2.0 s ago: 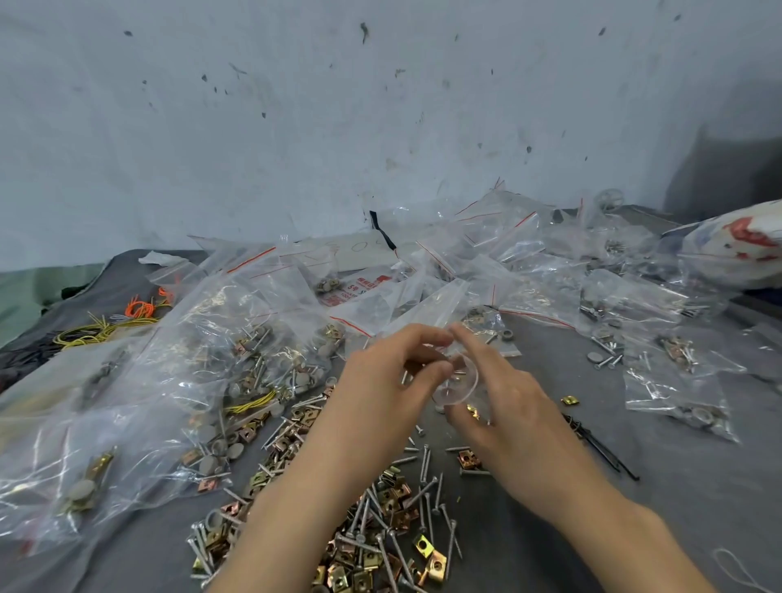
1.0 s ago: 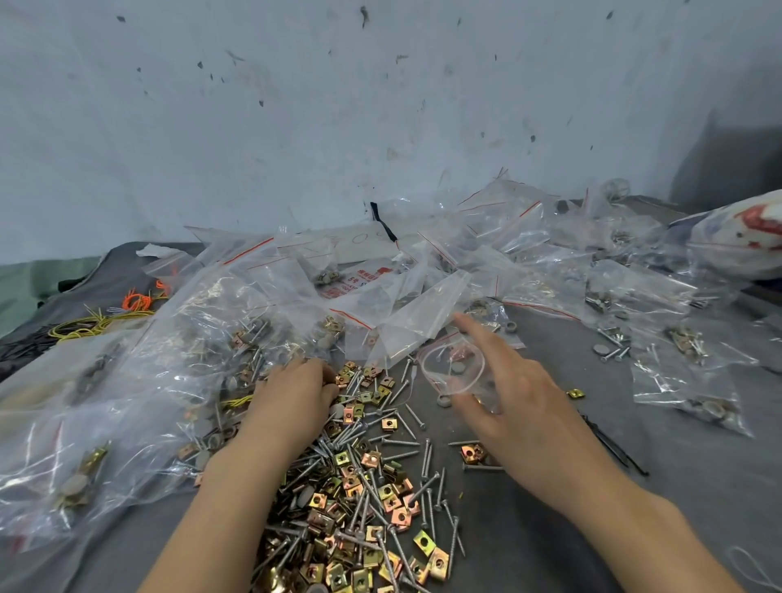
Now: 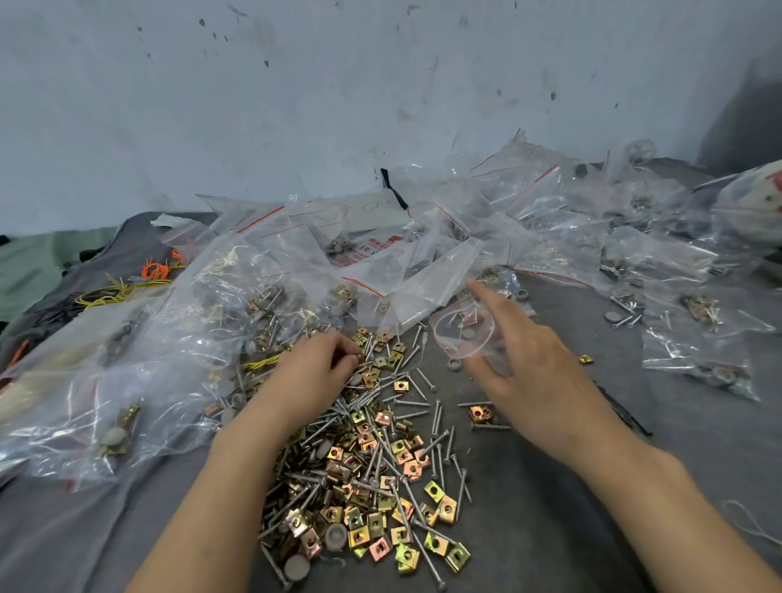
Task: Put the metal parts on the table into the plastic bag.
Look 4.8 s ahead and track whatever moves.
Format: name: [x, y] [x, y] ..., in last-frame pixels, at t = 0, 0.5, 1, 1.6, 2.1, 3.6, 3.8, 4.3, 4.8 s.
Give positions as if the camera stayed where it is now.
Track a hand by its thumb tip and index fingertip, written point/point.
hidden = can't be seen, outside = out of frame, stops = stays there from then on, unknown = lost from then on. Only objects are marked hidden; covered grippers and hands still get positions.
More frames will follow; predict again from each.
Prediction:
small clear zip bag: [466, 333] [464, 336] [452, 352] [454, 343] [465, 333] [463, 341] [470, 341] [470, 328] [474, 324]
silver screw: hidden hidden hidden hidden [389, 341] [416, 309] [430, 324] hidden hidden
left hand: [355, 355]/[362, 353] [378, 357]/[377, 363] [424, 367]/[414, 385] [422, 317]/[430, 312] [433, 335]/[436, 335] [438, 314]/[436, 306] [457, 316]/[467, 312] [355, 332]/[362, 321] [361, 350]/[362, 348]
right hand: [464, 352]/[466, 278] [465, 353]/[463, 280] [459, 364]/[441, 303] [456, 360]/[452, 290] [462, 351]/[469, 278] [456, 356]/[460, 278] [455, 358]/[461, 279] [463, 347]/[473, 273] [465, 342]/[478, 271]

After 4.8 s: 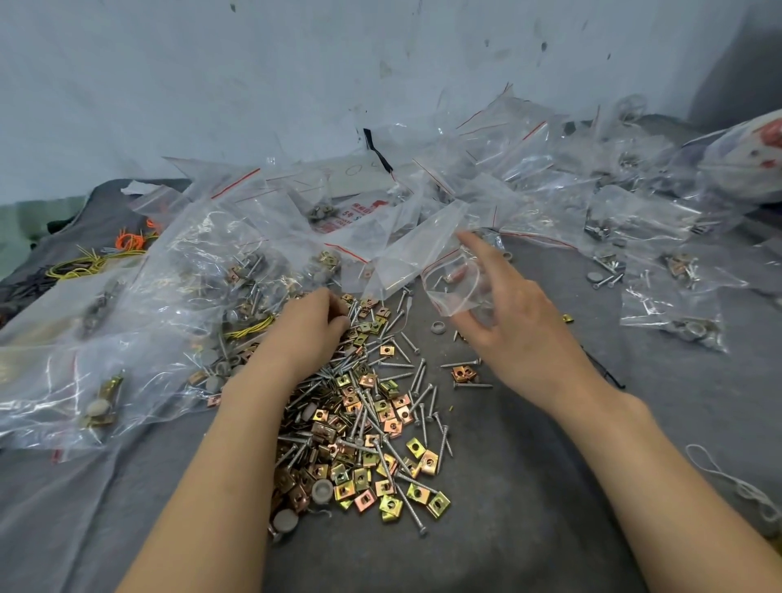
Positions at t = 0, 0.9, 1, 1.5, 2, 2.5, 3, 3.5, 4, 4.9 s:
left hand: [345, 315]/[345, 313] [346, 303]/[341, 300] [347, 306]/[345, 302] [369, 294]/[372, 291] [407, 317]/[415, 319] [417, 319]/[426, 324] [428, 330]/[433, 325] [431, 322]/[437, 323] [426, 330]/[429, 324] [423, 327]/[416, 330]

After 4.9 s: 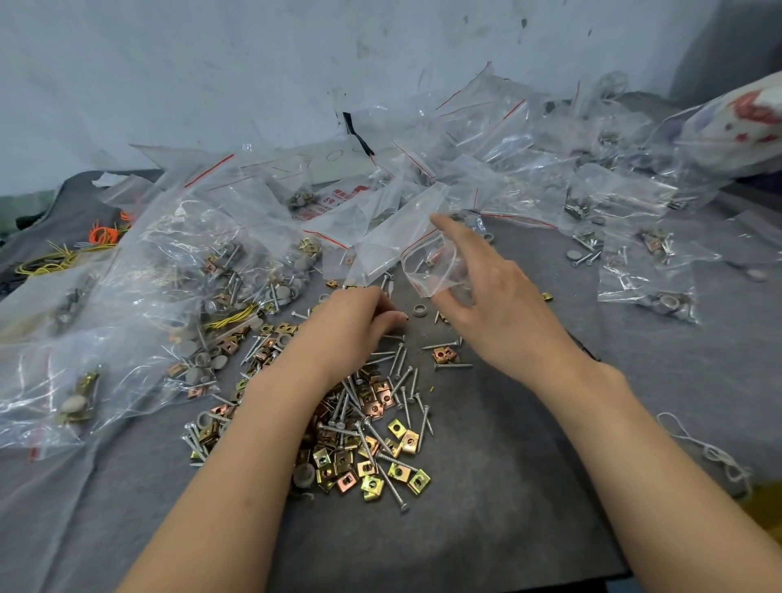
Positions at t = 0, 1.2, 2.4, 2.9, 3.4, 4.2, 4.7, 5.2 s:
small clear zip bag: [434, 267] [445, 289] [475, 266] [477, 257] [479, 259] [505, 253] [503, 260] [498, 264]
left hand: [403, 310]/[397, 314] [427, 257]/[437, 233] [444, 236]/[450, 230] [454, 232]/[468, 195] [420, 309]/[427, 305] [445, 313]/[443, 308] [433, 317]/[421, 322] [422, 309]/[411, 285]
right hand: [431, 284]/[436, 211] [416, 280]/[416, 269] [435, 238]/[444, 233] [440, 229]/[444, 226] [448, 230]/[449, 216] [485, 209]/[505, 166] [477, 219]/[497, 169] [474, 219]/[492, 169]

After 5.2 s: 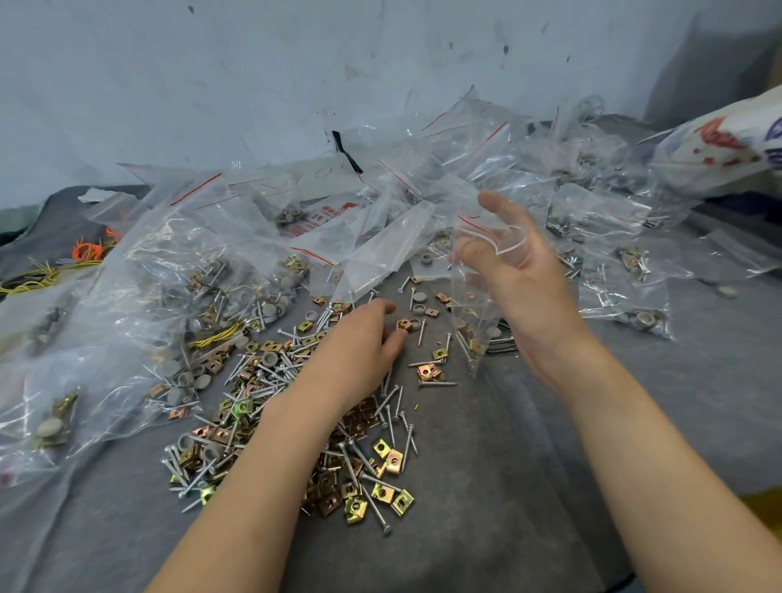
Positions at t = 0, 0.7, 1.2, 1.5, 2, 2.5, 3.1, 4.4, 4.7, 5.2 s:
small clear zip bag: [479, 284] [492, 282] [460, 280] [456, 287] [459, 271] [461, 269] [446, 273] [418, 313] [418, 310] [411, 319]
brass square clip nut: [404, 325] [415, 323] [412, 284] [410, 284] hidden hidden hidden hidden hidden hidden
left hand: [407, 327]/[397, 303] [421, 323]/[409, 323] [414, 288]/[416, 295] [409, 288]/[408, 299] [412, 340]/[402, 343] [449, 354]/[443, 347] [411, 249]/[431, 233] [238, 377]/[244, 368] [244, 392]/[250, 385] [248, 354]/[252, 353]
right hand: [455, 240]/[471, 192] [467, 238]/[485, 189] [427, 283]/[423, 262] [415, 284]/[419, 279] [428, 272]/[437, 231] [431, 272]/[445, 222] [416, 290]/[438, 211] [405, 333]/[408, 252] [402, 322]/[407, 244] [402, 342]/[397, 253]

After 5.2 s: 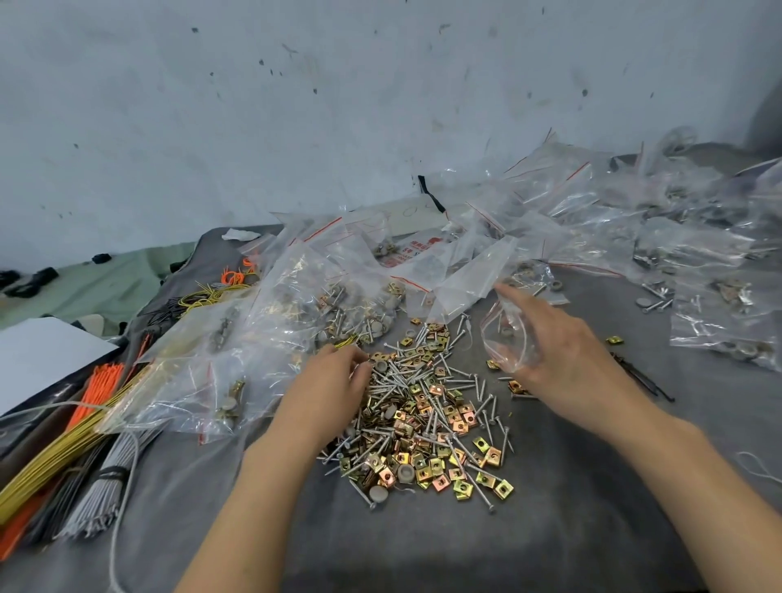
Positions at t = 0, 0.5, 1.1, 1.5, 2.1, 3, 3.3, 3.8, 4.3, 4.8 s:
small clear zip bag: [507, 336] [506, 336] [509, 330] [517, 325] [520, 324] [513, 322] [504, 321] stops
gray round cap: hidden hidden hidden hidden hidden [413, 354] [429, 336] [463, 299] hidden hidden
left hand: [371, 358]/[370, 359] [386, 359]/[374, 360] [482, 310]/[481, 306] [482, 290]/[488, 268] [422, 382]/[427, 366] [395, 355]/[404, 349] [415, 349]/[414, 345] [465, 298]/[458, 299] [435, 287]/[442, 283] [399, 330]/[401, 324]
right hand: [499, 355]/[496, 281] [489, 353]/[493, 280] [494, 355]/[500, 276] [497, 349]/[506, 274] [498, 341]/[509, 273] [507, 343]/[502, 271] [495, 341]/[494, 272] [488, 338]/[494, 265] [483, 330]/[493, 261] [484, 330]/[493, 263]

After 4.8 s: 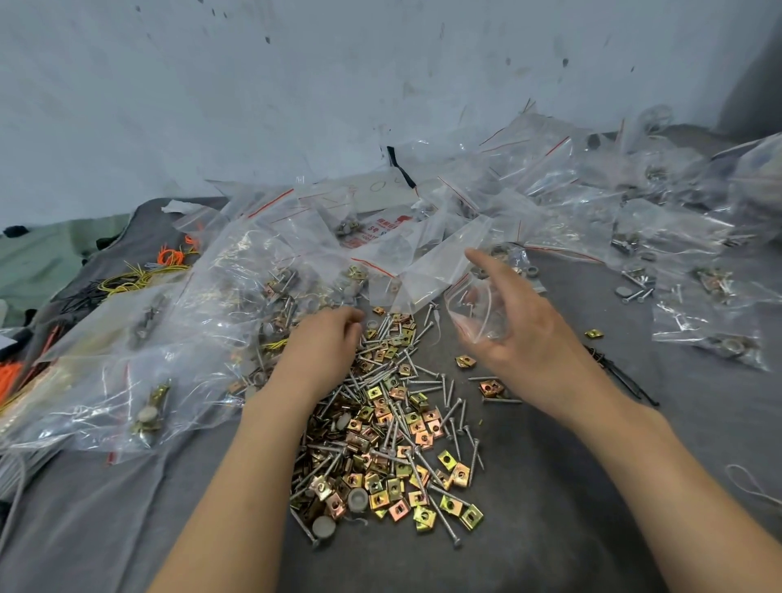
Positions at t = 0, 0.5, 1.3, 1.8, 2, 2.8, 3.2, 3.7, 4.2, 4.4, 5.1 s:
small clear zip bag: [477, 309] [480, 307] [480, 299] [494, 296] [502, 292] [482, 303] [456, 320] [460, 324] [447, 328] [451, 325] [467, 316]
gray round cap: hidden hidden [437, 256] [478, 252] [498, 260] hidden hidden hidden hidden hidden hidden
gray round cap: hidden hidden hidden hidden hidden hidden hidden hidden hidden [417, 276] [435, 271]
left hand: [358, 322]/[361, 314] [377, 318]/[372, 317] [442, 254]/[448, 243] [484, 254]/[484, 248] [497, 260]/[507, 241] [325, 281]/[324, 286] [279, 374]/[288, 364] [268, 381]/[260, 382] [374, 274]/[400, 258] [418, 273]/[424, 259] [439, 270]/[452, 255]
right hand: [453, 327]/[465, 247] [456, 323]/[469, 246] [458, 327]/[472, 242] [460, 311]/[485, 231] [466, 308]/[487, 229] [447, 320]/[469, 238] [422, 341]/[442, 251] [426, 345]/[447, 253] [418, 350]/[437, 257] [419, 347]/[439, 255] [435, 332]/[456, 247]

